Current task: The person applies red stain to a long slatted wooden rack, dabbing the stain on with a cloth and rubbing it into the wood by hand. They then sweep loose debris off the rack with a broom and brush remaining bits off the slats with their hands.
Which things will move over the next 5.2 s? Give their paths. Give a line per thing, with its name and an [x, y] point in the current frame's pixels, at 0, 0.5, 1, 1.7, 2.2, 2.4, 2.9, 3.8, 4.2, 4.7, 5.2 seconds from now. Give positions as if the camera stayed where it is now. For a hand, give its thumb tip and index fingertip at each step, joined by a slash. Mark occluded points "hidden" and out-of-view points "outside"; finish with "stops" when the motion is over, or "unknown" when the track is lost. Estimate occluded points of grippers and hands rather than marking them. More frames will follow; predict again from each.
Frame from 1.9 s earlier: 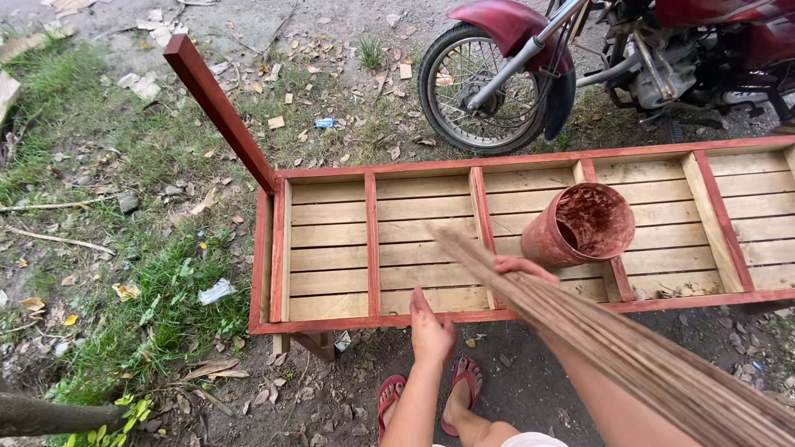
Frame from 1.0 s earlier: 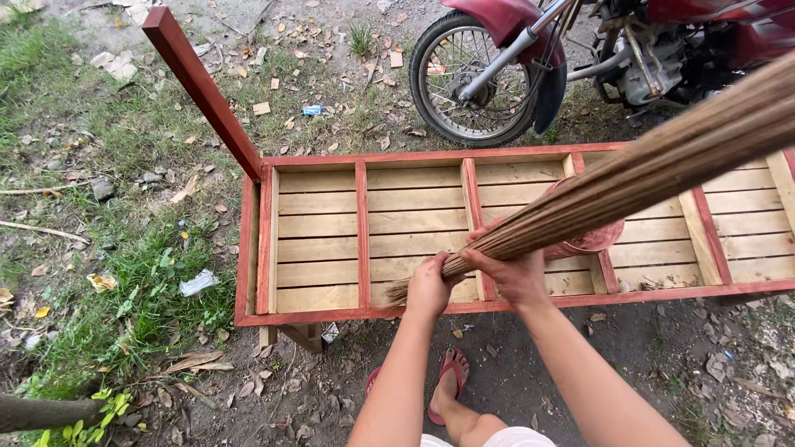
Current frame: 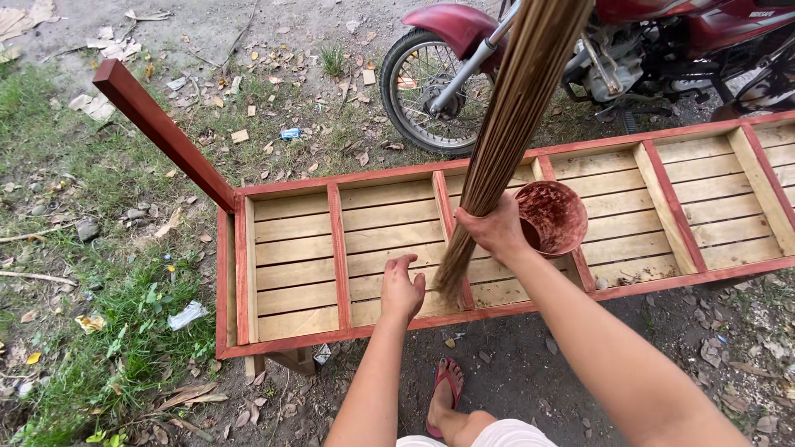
stick broom: [509, 124] [501, 115] [519, 107] [534, 116] [551, 119] [514, 127] [523, 119] [624, 253] [636, 293] [600, 283] [618, 269]
left hand: [420, 276]/[412, 256] [433, 268]/[425, 249] [436, 266]/[429, 247] [445, 257]/[441, 229] [464, 272]/[463, 235] [484, 279]/[481, 251] [476, 263]/[474, 231] [490, 288]/[487, 257] [496, 291]/[497, 267] [453, 267]/[458, 246] [492, 282]/[500, 262]
right hand: [460, 211]/[469, 208] [451, 205]/[462, 204] [461, 191]/[471, 190] [462, 214]/[471, 212] [460, 209]/[467, 211] [456, 225]/[465, 225] [458, 206]/[469, 208] [476, 255]/[490, 247] [490, 261]/[503, 255] [465, 257]/[484, 246] [509, 272]/[526, 256]

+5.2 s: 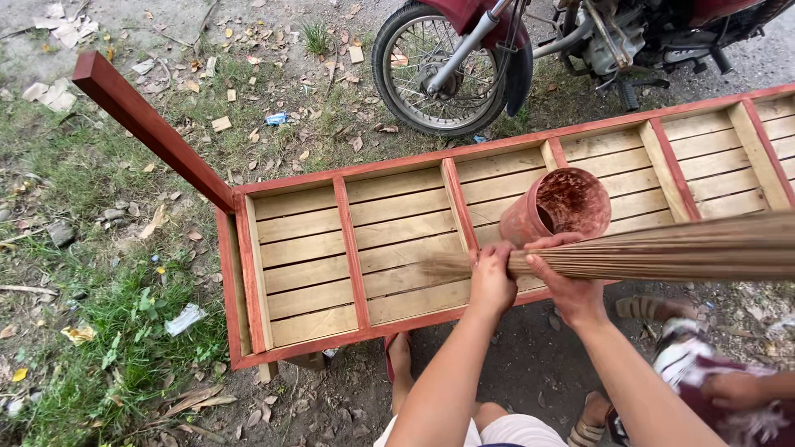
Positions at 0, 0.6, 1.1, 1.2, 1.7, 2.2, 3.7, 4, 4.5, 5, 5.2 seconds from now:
stick broom: [640, 255] [643, 318] [666, 310] [663, 294] [667, 280] [666, 266] [623, 125] [563, 109] [671, 203] [638, 274] [607, 262]
left hand: [507, 271]/[515, 250] [525, 290]/[521, 263] [542, 296]/[545, 273] [531, 269]/[535, 250] [525, 271]/[533, 249] [529, 271]/[540, 243] [504, 238]/[510, 219] [489, 230]/[489, 207] [496, 273]/[496, 248] [468, 258]/[476, 232] [471, 292]/[472, 263]
right hand: [530, 262]/[547, 245] [537, 292]/[551, 277] [550, 294]/[564, 281] [544, 271]/[558, 259] [537, 262]/[554, 251] [545, 256]/[562, 246] [496, 219]/[506, 222] [475, 212]/[487, 213] [489, 253]/[503, 243] [491, 248]/[505, 239] [483, 275]/[494, 266]

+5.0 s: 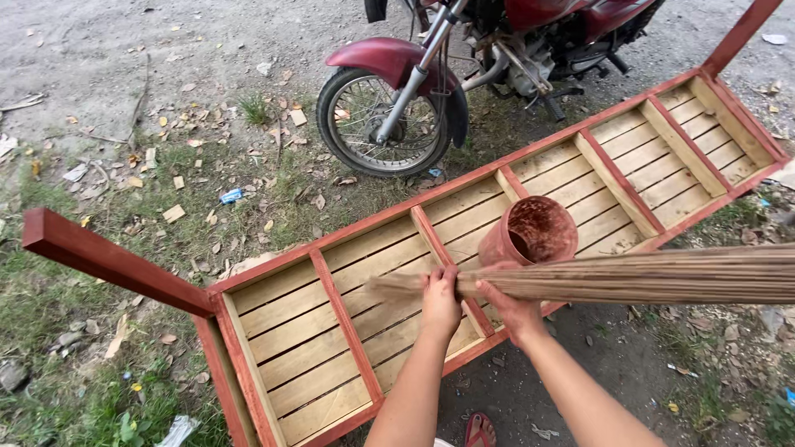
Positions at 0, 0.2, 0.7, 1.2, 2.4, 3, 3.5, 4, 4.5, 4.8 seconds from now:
stick broom: [615, 278] [584, 271] [684, 273] [742, 240] [674, 171] [688, 166] [687, 242] [575, 265] [554, 268] [546, 278]
red stain bucket: [530, 235] [530, 235] [530, 235] [517, 240] [412, 256] [403, 270] stops
left hand: [458, 296]/[459, 269] [470, 328]/[463, 300] [561, 322]/[550, 283] [497, 265]/[478, 265] [397, 286]/[388, 278] [515, 287]/[473, 239] [559, 229]/[563, 222] [552, 266]/[565, 251] [570, 268]/[567, 240] [560, 281]/[493, 231]
right hand: [479, 285]/[489, 272] [478, 311]/[485, 298] [569, 283]/[583, 272] [625, 267]/[634, 260] [575, 223]/[585, 212] [565, 206]/[578, 199] [580, 253]/[589, 264] [536, 213]/[538, 196] [567, 236]/[536, 245] [532, 269]/[534, 256]

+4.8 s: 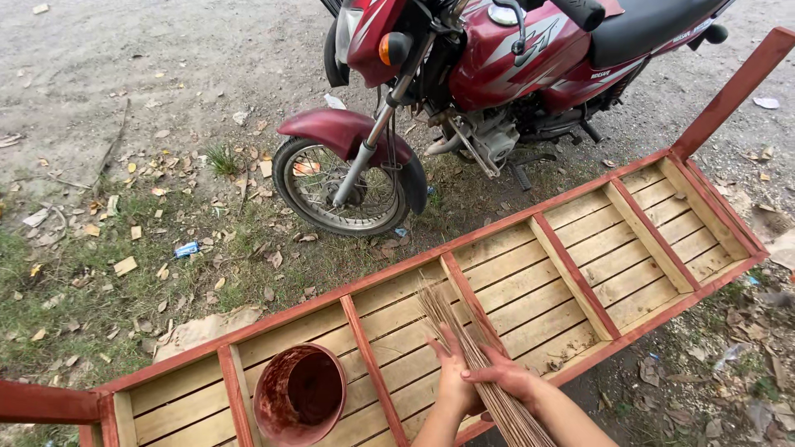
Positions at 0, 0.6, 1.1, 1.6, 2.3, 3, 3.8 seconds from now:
stick broom: [487, 382] [489, 360] [496, 358] [467, 383] [481, 400] [526, 398] outside
left hand: [503, 386]/[434, 322] [430, 376]/[430, 351] [410, 349]/[405, 332] [408, 342]/[394, 339] [397, 347]/[401, 349] [385, 358]/[393, 364] [422, 374]/[424, 374]
right hand: [468, 374]/[481, 349] [469, 356]/[470, 322] [475, 355]/[479, 338] [467, 396]/[456, 356] [477, 414]/[465, 374] [490, 380]/[489, 352] outside/[485, 435]

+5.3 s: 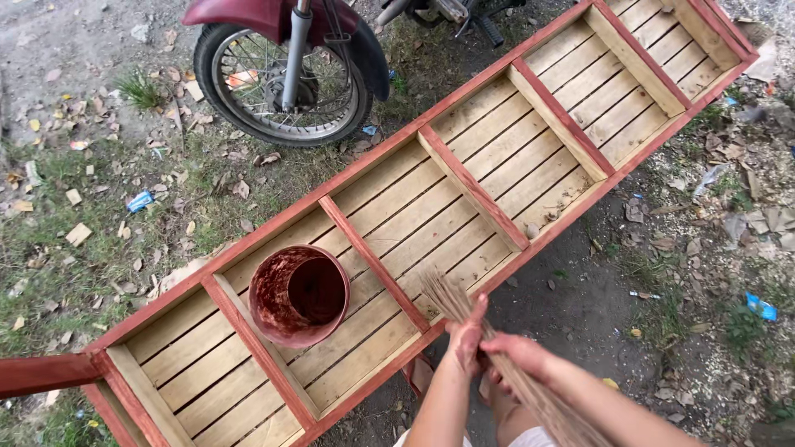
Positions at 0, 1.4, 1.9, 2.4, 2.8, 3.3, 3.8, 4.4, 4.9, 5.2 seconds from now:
stick broom: [507, 370] [530, 376] [492, 379] [482, 372] [540, 357] [550, 333] [487, 259] [531, 193] [421, 157] [421, 157]
left hand: [476, 302]/[467, 313] [486, 298]/[445, 287] [456, 318]/[418, 302] [449, 300]/[410, 280] [502, 275]/[457, 265] [479, 253]/[428, 232] [450, 206]/[389, 203] [368, 211]/[355, 222] [351, 217]/[337, 221] [375, 256]/[353, 246]
right hand: [490, 343]/[487, 347] [491, 337]/[479, 326] [468, 354]/[454, 341] [458, 347]/[446, 330] [508, 324]/[507, 300] [528, 346]/[529, 298] [511, 325]/[515, 298] [446, 230]/[435, 215] [433, 214]/[417, 188] [492, 240]/[482, 220]

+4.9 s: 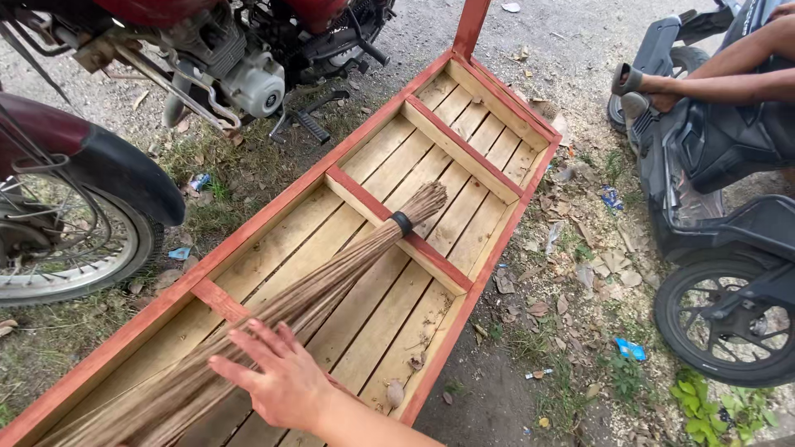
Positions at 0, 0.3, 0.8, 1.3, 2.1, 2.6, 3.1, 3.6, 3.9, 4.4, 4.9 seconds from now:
left hand: [143, 409]/[125, 416] outside outside outside outside outside outside outside outside outside outside
right hand: [261, 388]/[222, 365] [353, 398]/[335, 375] outside/[308, 419] [306, 438]/[294, 385] outside/[288, 409] outside [317, 408]/[312, 356] outside/[289, 423] [284, 423]/[263, 379] outside [294, 440]/[289, 414]

